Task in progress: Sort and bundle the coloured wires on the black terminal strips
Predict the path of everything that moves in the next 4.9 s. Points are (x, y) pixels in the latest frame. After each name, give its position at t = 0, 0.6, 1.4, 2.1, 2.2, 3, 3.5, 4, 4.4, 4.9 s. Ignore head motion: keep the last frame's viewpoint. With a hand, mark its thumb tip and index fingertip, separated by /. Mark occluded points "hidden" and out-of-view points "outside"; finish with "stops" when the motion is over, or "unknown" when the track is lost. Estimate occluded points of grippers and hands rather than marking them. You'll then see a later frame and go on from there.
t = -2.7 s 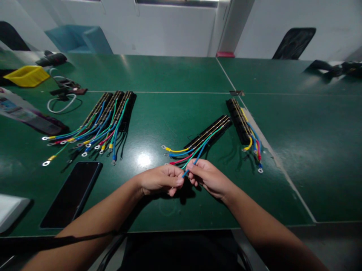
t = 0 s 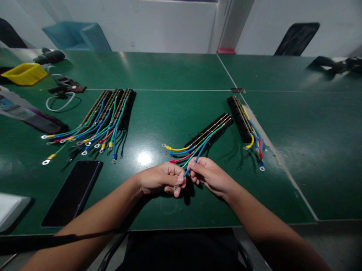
left hand: (186, 181)/(182, 187) (186, 181)/(184, 187) (186, 181)/(180, 185) (187, 181)/(185, 187) (187, 181)/(182, 186) (186, 179)/(181, 185) (186, 170)/(182, 176) (183, 163)/(181, 170) (179, 166)/(172, 163) (176, 165)/(171, 166)
right hand: (187, 162)/(190, 169) (187, 163)/(190, 169) (187, 162)/(190, 169) (187, 163)/(190, 169) (186, 163)/(190, 169) (186, 162)/(190, 168) (186, 159)/(187, 164) (183, 155)/(186, 162) (179, 151)/(179, 156) (181, 153)/(183, 159)

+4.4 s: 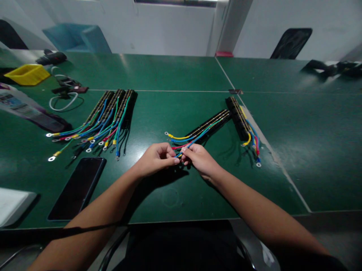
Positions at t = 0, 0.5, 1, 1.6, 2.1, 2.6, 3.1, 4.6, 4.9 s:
left hand: (181, 162)/(174, 159) (177, 162)/(173, 163) (177, 163)/(173, 164) (178, 161)/(175, 162) (179, 163)/(174, 163) (181, 165)/(175, 165) (181, 166)/(176, 166) (182, 168)/(177, 169) (182, 165)/(177, 171)
right hand: (180, 148)/(180, 153) (182, 150)/(184, 156) (182, 149)/(184, 156) (182, 150)/(184, 156) (183, 151)/(185, 156) (183, 151)/(186, 156) (183, 152)/(186, 157) (183, 155)/(186, 160) (183, 155)/(186, 161)

